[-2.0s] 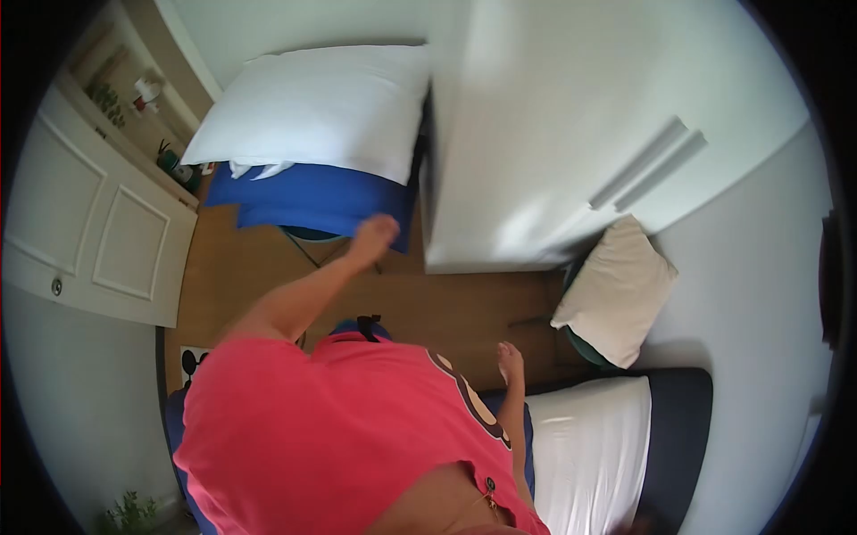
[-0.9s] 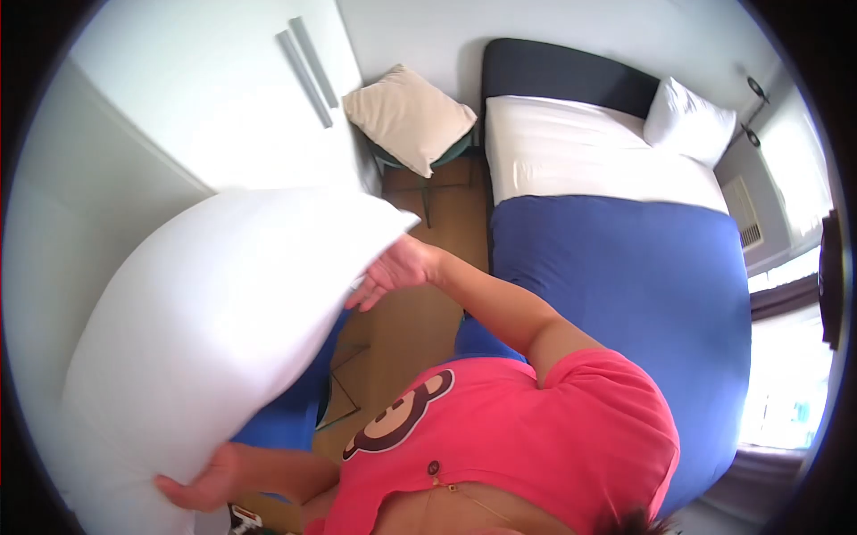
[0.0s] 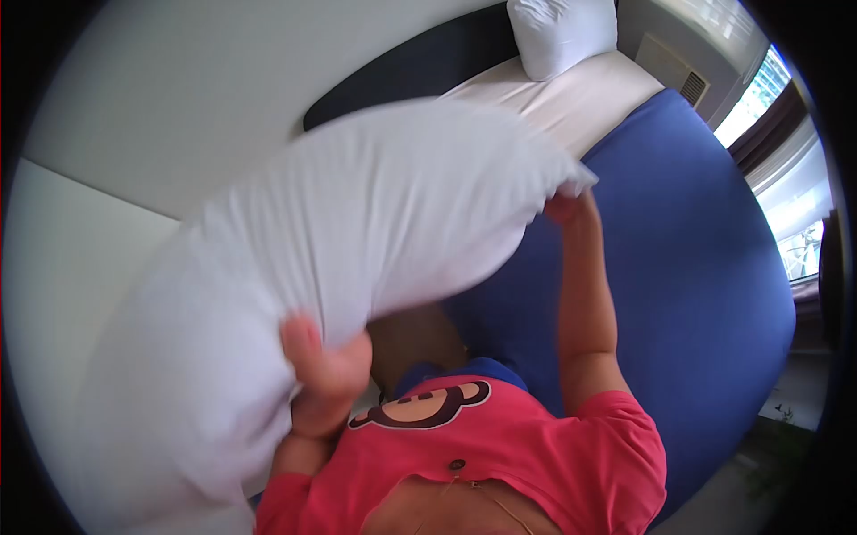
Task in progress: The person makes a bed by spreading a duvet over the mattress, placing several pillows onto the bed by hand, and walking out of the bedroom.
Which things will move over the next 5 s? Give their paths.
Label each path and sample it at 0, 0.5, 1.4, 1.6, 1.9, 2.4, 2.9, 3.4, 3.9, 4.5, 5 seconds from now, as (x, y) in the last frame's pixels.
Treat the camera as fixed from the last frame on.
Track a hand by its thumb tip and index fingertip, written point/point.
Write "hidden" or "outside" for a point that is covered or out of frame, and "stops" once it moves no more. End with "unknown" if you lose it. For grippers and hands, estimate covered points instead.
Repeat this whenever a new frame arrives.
white pillow: (328, 234) (410, 143) (410, 96) (406, 53) (416, 59) (412, 48) (435, 64) (438, 66) (439, 58) (426, 82) (426, 82)
left hand: (334, 304)/(300, 313) (413, 244)/(418, 235) (329, 120)/(336, 127) (331, 119)/(330, 118) (342, 104)/(344, 103) (340, 97)/(339, 97) (339, 75)/(338, 78) (335, 73)/(333, 76) (380, 69)/(377, 48) (346, 180)/(335, 164) (371, 451)/(370, 445)
right hand: (547, 156)/(527, 144) (546, 128)/(566, 133) (524, 61)/(528, 66) (517, 10)/(519, 13) (525, 14)/(529, 20) (500, 1)/(506, 2) (512, 97)/(516, 109) (475, 105)/(469, 112) (474, 91)/(483, 100) (483, 237)/(482, 242) (403, 335)/(409, 331)

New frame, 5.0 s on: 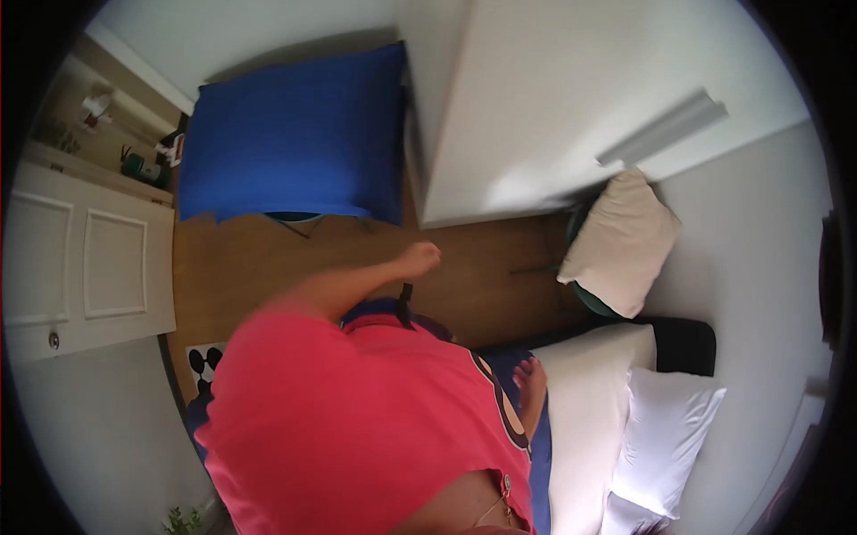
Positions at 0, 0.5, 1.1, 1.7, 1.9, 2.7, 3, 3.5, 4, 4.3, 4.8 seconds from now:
blue pillow: (295, 138) (285, 130) (278, 58) (296, 257) (469, 452) (579, 469) (586, 463) (606, 469) outside outside (583, 519)
left hand: (429, 257)/(433, 255) (224, 164)/(243, 169) (214, 34)/(232, 30) (198, 271)/(268, 256) (448, 424)/(472, 426) (585, 463)/(581, 459) (624, 411)/(619, 403) (606, 400)/(596, 394) (656, 514)/(675, 515) (654, 528)/(649, 524) (606, 448)/(602, 444)
right hand: (534, 358)/(529, 356) (415, 272)/(416, 274) (409, 285)/(415, 282) (481, 391)/(484, 380) outside/(521, 534) (515, 525)/(496, 527) (522, 504)/(497, 507) (525, 530)/(519, 525) outside outside (568, 501)/(565, 513)

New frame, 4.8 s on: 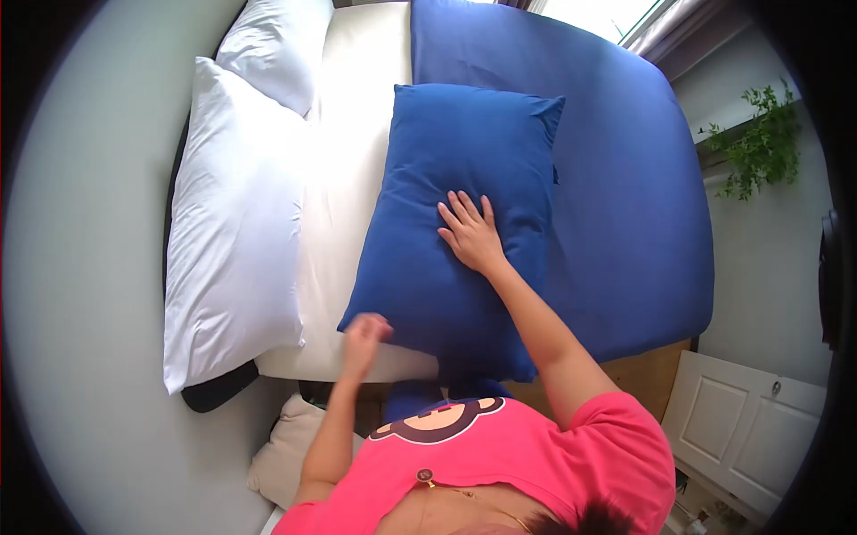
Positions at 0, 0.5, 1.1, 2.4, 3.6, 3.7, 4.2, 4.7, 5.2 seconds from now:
blue pillow: (458, 227) (461, 222) (322, 66) (284, 58) (292, 52) (298, 50) (300, 54) (288, 52) (298, 71)
left hand: (379, 323)/(384, 327) (402, 181)/(407, 194) outside outside (302, 1)/(266, 7) (295, 15)/(270, 20) (281, 16)/(246, 29) (239, 57)/(226, 75) outside
right hand: (442, 227)/(446, 199) (544, 194)/(542, 204) (391, 171)/(399, 154) (383, 202)/(383, 179) (382, 206)/(382, 182) unknown

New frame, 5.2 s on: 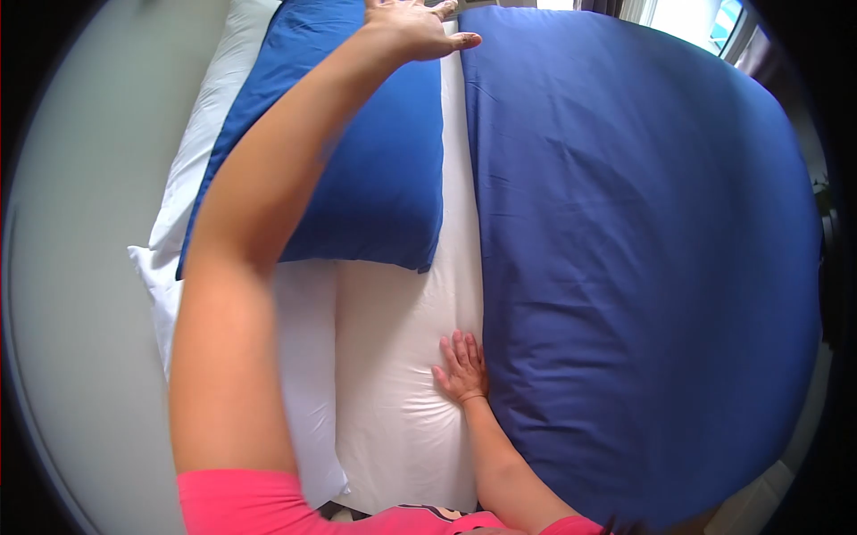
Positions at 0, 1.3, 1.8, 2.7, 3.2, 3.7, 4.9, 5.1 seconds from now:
blue pillow: (351, 150) (320, 138) (327, 148) stops
left hand: (449, 37)/(424, 1) (200, 252)/(207, 222) (407, 527)/(400, 511) outside outside unknown
right hand: (434, 370)/(442, 340) (436, 422)/(444, 398) outside outside outside unknown

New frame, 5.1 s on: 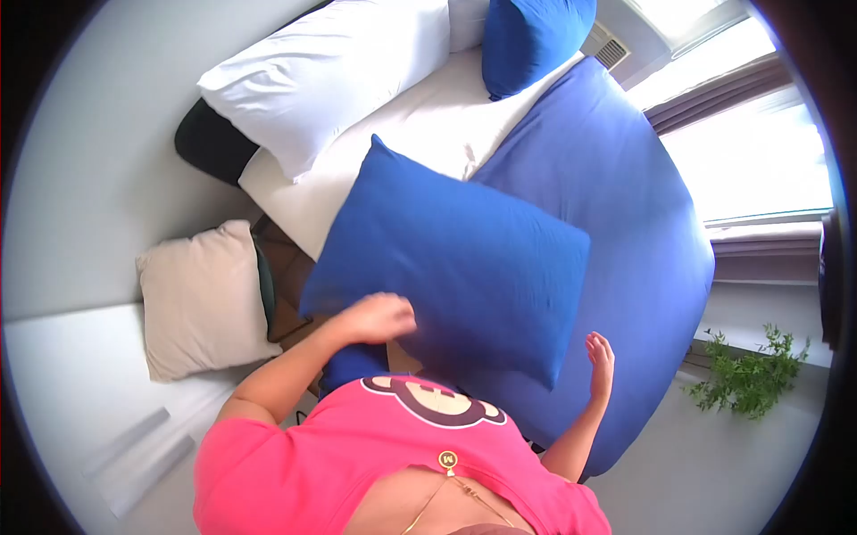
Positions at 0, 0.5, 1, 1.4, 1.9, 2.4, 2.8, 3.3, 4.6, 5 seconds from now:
blue pillow: (449, 267) (443, 244) (433, 124) (403, 113) (408, 107) (407, 113) (413, 105) (405, 115) stops
beige square cushion: (205, 302) (205, 302) (205, 302) (205, 302) (205, 302) (205, 302) (205, 302) (205, 302) (185, 311) (275, 382)
left hand: (419, 318)/(415, 311) (366, 165)/(364, 170) (290, 241)/(290, 224) (284, 166)/(274, 155) (283, 143)/(275, 137) (286, 144)/(280, 137) (283, 135)/(280, 135) (238, 199)/(234, 180) (146, 336)/(143, 329) (221, 496)/(228, 488)
right hand: (602, 340)/(596, 333) (593, 231)/(590, 240) (601, 55)/(597, 55) (515, 28)/(519, 31) outside (514, 9)/(523, 13) (471, 190)/(472, 190) (532, 276)/(532, 272) (414, 365)/(421, 355) (453, 368)/(429, 364)

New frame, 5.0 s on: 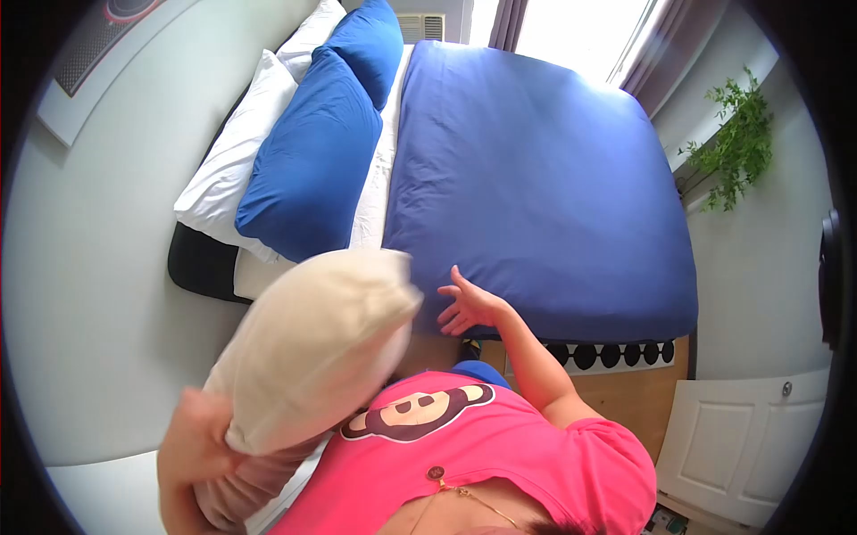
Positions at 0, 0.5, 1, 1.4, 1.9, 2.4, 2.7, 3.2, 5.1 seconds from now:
beige square cushion: (308, 361) (505, 248) (494, 257) (524, 209) (517, 221) (510, 234) (504, 238) (457, 136) (389, 63)
left hand: (262, 433)/(263, 410) (508, 309)/(512, 303) (425, 243)/(414, 250) (439, 186)/(434, 192) (402, 200)/(408, 211) (459, 235)/(437, 216) (461, 242)/(458, 252) (436, 98)/(428, 96) (433, 38)/(432, 23)
right hand: (450, 279)/(438, 299) (605, 217)/(578, 223) (563, 279)/(556, 291) (610, 219)/(600, 230) (486, 268)/(492, 263) (518, 267)/(542, 252) (544, 272)/(534, 281) (492, 238)/(484, 248) (518, 315)/(522, 322)

